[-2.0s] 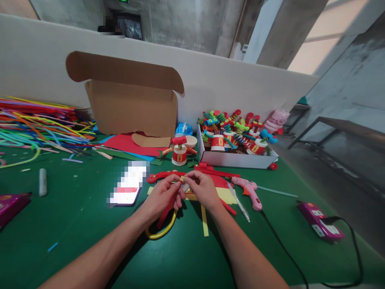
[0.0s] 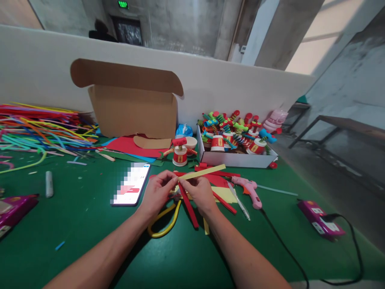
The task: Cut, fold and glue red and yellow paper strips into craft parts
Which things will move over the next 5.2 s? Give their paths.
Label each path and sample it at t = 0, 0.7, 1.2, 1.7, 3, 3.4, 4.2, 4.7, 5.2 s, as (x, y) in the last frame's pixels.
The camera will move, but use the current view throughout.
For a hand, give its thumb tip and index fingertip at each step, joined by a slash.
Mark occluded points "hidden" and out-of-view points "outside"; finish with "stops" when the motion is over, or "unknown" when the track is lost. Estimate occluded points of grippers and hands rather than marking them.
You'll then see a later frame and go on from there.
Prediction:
red paper strip: (188, 206) (180, 180) (180, 179) (191, 192) (193, 201) (181, 207) stops
yellow paper strip: (202, 172) (196, 165) (197, 165) (195, 163) (203, 171) (204, 180) stops
left hand: (181, 177)/(178, 182) (180, 177)/(178, 181) (182, 178)/(179, 181) (181, 178)/(178, 180) (184, 184)/(181, 184) stops
right hand: (179, 178)/(177, 179) (178, 181)/(178, 183) (179, 180)/(180, 182) (181, 179)/(181, 180) (184, 178)/(186, 178) stops

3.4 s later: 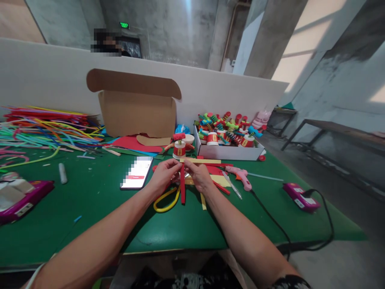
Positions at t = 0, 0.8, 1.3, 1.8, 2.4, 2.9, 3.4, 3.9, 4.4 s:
red paper strip: (183, 184) (183, 186) (183, 186) (183, 187) (181, 190) (167, 205) (171, 204) (167, 191) (165, 189)
yellow paper strip: (201, 161) (202, 164) (202, 164) (201, 163) (199, 163) (201, 194) (202, 191) (201, 188) (198, 189)
left hand: (186, 163)/(181, 168) (187, 166)/(181, 170) (188, 166)/(182, 170) (186, 165)/(181, 169) (183, 166)/(178, 169) (184, 182)/(180, 183) (186, 180)/(182, 182) (186, 174)/(183, 178) (186, 172)/(183, 175)
right hand: (185, 160)/(183, 160) (183, 162)/(183, 163) (184, 162)/(184, 162) (184, 162)/(184, 160) (199, 152)/(199, 152) (209, 153)/(207, 156) (183, 176)/(185, 177) (183, 172)/(185, 172) (183, 171)/(186, 173)

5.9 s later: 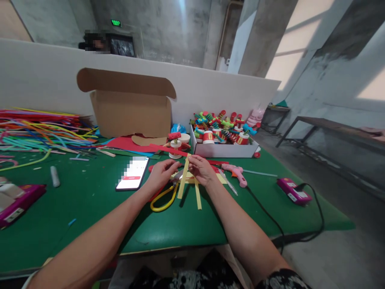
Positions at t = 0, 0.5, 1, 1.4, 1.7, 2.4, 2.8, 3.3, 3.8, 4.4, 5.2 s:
red paper strip: (162, 169) (160, 190) (191, 143) (191, 149) (195, 153) (174, 180) (164, 182) (163, 166) (160, 161) stops
yellow paper strip: (183, 178) (171, 191) (162, 151) (163, 150) (167, 144) (172, 143) (173, 144) (180, 140) (185, 142) (187, 144) (188, 145)
right hand: (187, 157)/(190, 157) (180, 165)/(182, 168) (182, 160)/(186, 160) (179, 163)/(182, 164) (177, 163)/(181, 164) (180, 164)/(180, 164) (179, 165)/(180, 166) (182, 159)/(183, 160) (179, 164)/(180, 162) stops

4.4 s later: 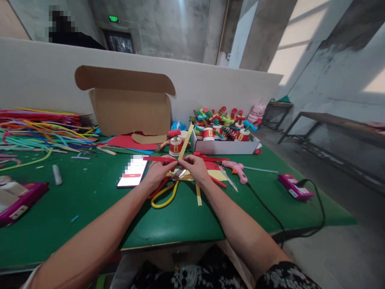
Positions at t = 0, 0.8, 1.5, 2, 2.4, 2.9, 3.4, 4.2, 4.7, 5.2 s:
red paper strip: (160, 159) (161, 158) (163, 155) (163, 154) (163, 155) (162, 155) (167, 150) (169, 146) stops
yellow paper strip: (186, 141) (188, 142) (190, 142) (191, 145) (192, 144) (191, 146) (193, 145) (196, 151) (177, 176) (166, 179)

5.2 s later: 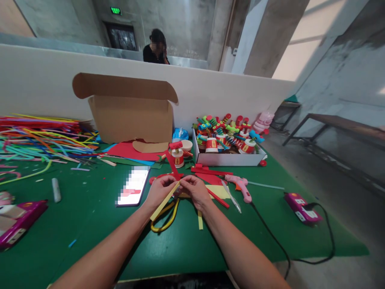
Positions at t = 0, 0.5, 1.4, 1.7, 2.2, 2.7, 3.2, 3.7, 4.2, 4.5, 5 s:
red paper strip: (173, 165) (174, 164) (189, 166) (189, 166) (196, 170) (194, 174) (194, 175) (164, 190) (165, 184) (162, 177) (163, 176)
yellow paper strip: (165, 201) (165, 200) (162, 175) (161, 178) (174, 162) (170, 165) (171, 163) (173, 164) (179, 160) (183, 164) (186, 164)
left hand: (182, 182)/(178, 185) (180, 181)/(178, 183) (179, 180)/(179, 181) (179, 181)/(178, 184) (176, 176)/(176, 178) (179, 181)/(177, 183) stops

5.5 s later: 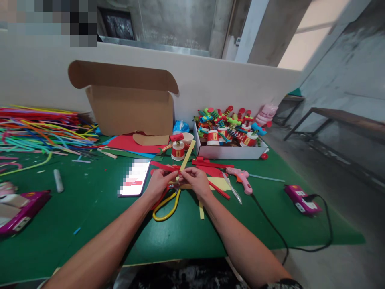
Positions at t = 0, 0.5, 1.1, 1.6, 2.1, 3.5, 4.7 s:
red paper strip: (165, 167) (165, 167) (165, 165) (166, 165) (171, 161) (174, 158) (176, 160)
yellow paper strip: (188, 156) (190, 158) (192, 160) (192, 160) (197, 161) (198, 166) (166, 186)

